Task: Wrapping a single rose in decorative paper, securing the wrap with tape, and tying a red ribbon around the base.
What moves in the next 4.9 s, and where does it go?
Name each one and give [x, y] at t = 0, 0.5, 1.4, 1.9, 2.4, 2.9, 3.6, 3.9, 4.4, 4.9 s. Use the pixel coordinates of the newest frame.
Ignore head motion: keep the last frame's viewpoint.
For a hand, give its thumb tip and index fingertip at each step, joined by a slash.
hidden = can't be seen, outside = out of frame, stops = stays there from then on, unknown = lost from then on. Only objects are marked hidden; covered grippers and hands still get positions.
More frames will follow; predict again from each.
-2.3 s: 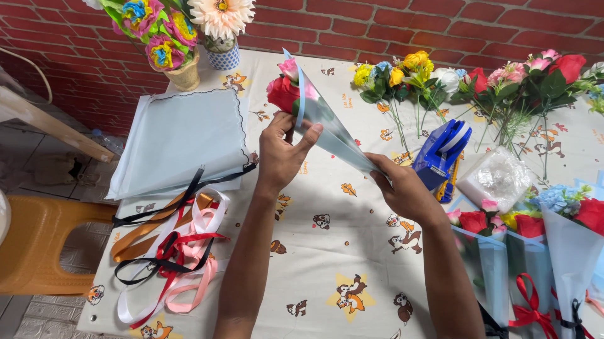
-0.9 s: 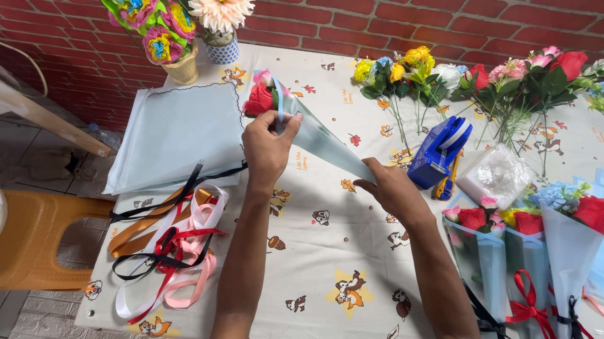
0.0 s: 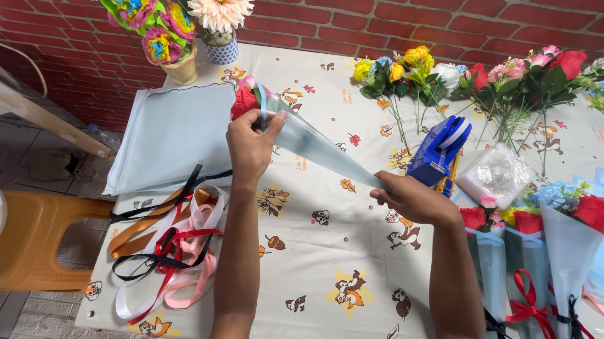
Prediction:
red rose bouquet in light blue paper cone: [297, 135] [296, 124] [296, 118] [291, 117] [293, 118] [290, 117] [292, 117] [293, 120] [292, 123] [291, 127]
left hand: [283, 114]/[277, 119] [275, 108]/[271, 115] [281, 108]/[277, 113] [272, 105]/[269, 109] [275, 106]/[272, 109] [270, 105]/[268, 109] [275, 111]/[270, 118] [278, 113]/[273, 118] [275, 115]/[273, 117] [272, 113]/[271, 114]
right hand: [375, 190]/[375, 189] [399, 180]/[394, 191] [397, 183]/[395, 180] [397, 177]/[398, 172] [397, 180]/[398, 180] [398, 179]/[397, 174] [399, 175]/[394, 175] [400, 174]/[397, 176] [396, 178]/[393, 184] [395, 182]/[389, 184]

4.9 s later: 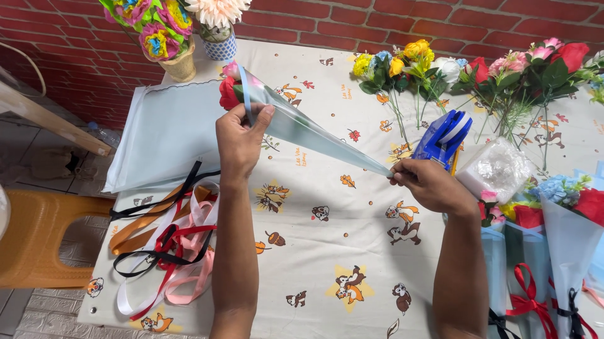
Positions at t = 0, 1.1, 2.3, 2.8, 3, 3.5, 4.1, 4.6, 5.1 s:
red rose bouquet in light blue paper cone: [290, 121] [289, 122] [295, 122] [296, 121] [295, 122] [298, 125] [337, 136] [341, 140] [341, 141]
left hand: [270, 107]/[270, 109] [270, 110]/[268, 112] [276, 110]/[276, 113] [278, 110]/[276, 111] [278, 111]/[277, 112] [281, 113]/[280, 114] [330, 130]/[326, 129] [345, 143]/[342, 139] [340, 144]/[340, 140]
right hand: [395, 176]/[389, 179] [393, 174]/[392, 176] [451, 161]/[444, 167] [444, 160]/[446, 159] [441, 161]/[442, 159] [434, 171]/[438, 170] [390, 180]/[389, 166] [353, 145]/[354, 141] [348, 145]/[348, 140]

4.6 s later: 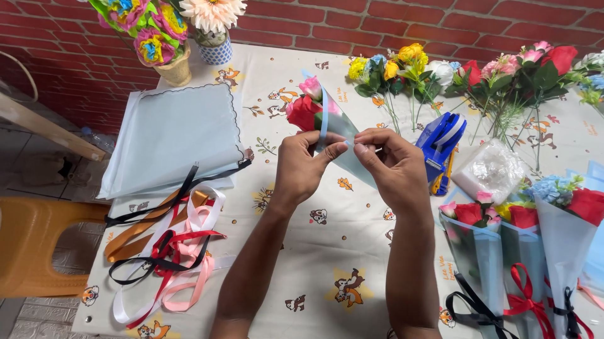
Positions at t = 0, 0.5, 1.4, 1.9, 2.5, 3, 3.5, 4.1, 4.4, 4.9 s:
left hand: [347, 144]/[344, 140] [342, 145]/[342, 141] [339, 143]/[338, 139] [337, 142]/[337, 138] [338, 141]/[338, 138] [339, 143]/[339, 137] [346, 147]/[342, 142] [332, 141]/[329, 139] [331, 135]/[327, 138] [324, 128]/[324, 143]
right hand: [356, 146]/[357, 141] [350, 146]/[350, 141] [344, 150]/[346, 142] [342, 149]/[343, 142] [341, 142]/[342, 138] [341, 141]/[345, 133] [341, 148]/[354, 130] [336, 189]/[353, 138] [339, 190]/[350, 147] [339, 186]/[346, 150]

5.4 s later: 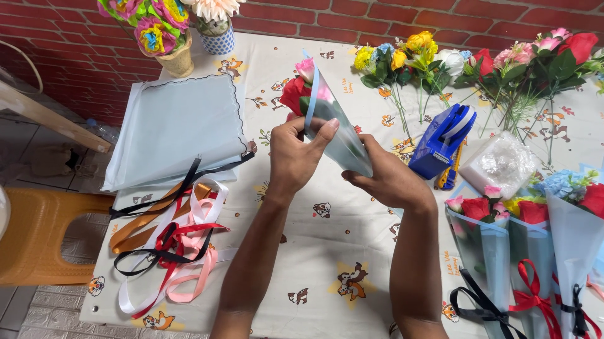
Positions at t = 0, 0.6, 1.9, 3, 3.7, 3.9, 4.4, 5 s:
red rose bouquet in light blue paper cone: [337, 134] [337, 135] [326, 130] [340, 128] [339, 124] [339, 124] [338, 122] [339, 115]
left hand: [335, 120]/[332, 131] [334, 137]/[326, 125] [326, 109]/[291, 84] [316, 100]/[303, 96] [347, 161]/[350, 140] [344, 168]/[347, 145] [347, 164]/[339, 133] [353, 156]/[346, 160]
right hand: [344, 178]/[351, 144] [344, 176]/[350, 147] [327, 172]/[324, 174] [343, 197]/[343, 187] [336, 201]/[338, 188] [330, 206]/[335, 192] [331, 206]/[334, 194] [342, 193]/[352, 185]

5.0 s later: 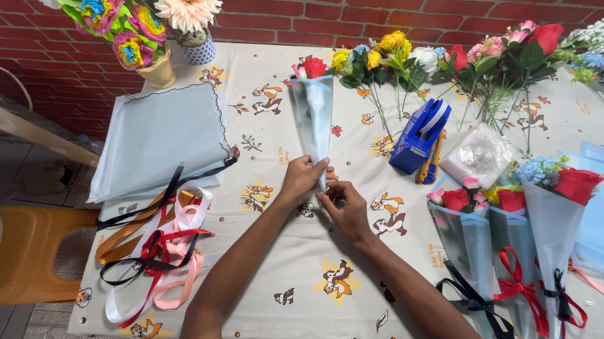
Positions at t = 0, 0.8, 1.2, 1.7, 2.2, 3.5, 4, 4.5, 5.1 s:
left hand: [331, 158]/[326, 162] [334, 168]/[330, 168] [337, 180]/[330, 174] [336, 193]/[328, 190] [334, 203]/[331, 197] [332, 197]/[330, 201] [331, 182]/[331, 187] [334, 189]/[331, 193] [332, 189]/[329, 195]
right hand: [322, 194]/[331, 186] [319, 157]/[320, 162] [321, 156]/[324, 162] [325, 156]/[325, 159] [320, 160]/[325, 150] [321, 176]/[323, 160] [323, 172]/[326, 158] [322, 173]/[325, 156] [326, 176]/[328, 162]

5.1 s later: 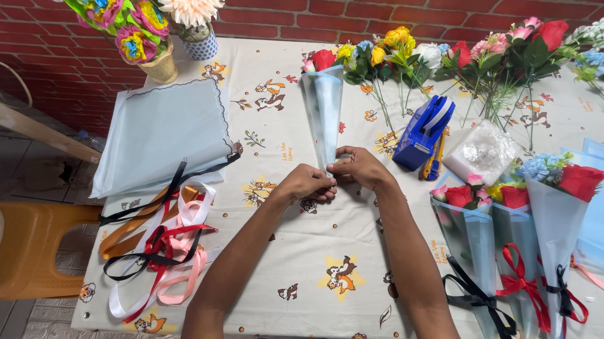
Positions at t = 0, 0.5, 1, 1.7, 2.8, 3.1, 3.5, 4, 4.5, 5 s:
red satin ribbon: [165, 239] [165, 239] [165, 239] [165, 239] [165, 239] [168, 249] [154, 229] [239, 195] [252, 194] [319, 156]
left hand: [336, 184]/[333, 189] [336, 185]/[334, 190] [338, 195]/[335, 203] [150, 219]/[151, 207] [181, 210]/[181, 207] [164, 254]/[164, 237] [155, 217]/[157, 216] [304, 170]/[307, 166] [322, 173]/[321, 169] [299, 155]/[294, 154]
right hand: [330, 170]/[332, 157] [330, 172]/[333, 159] [327, 174]/[335, 163] [333, 170]/[336, 173] [332, 167]/[335, 174] [332, 163]/[335, 174] [331, 164]/[335, 174] [337, 154]/[325, 149] [343, 161]/[345, 163] [378, 144]/[383, 147]

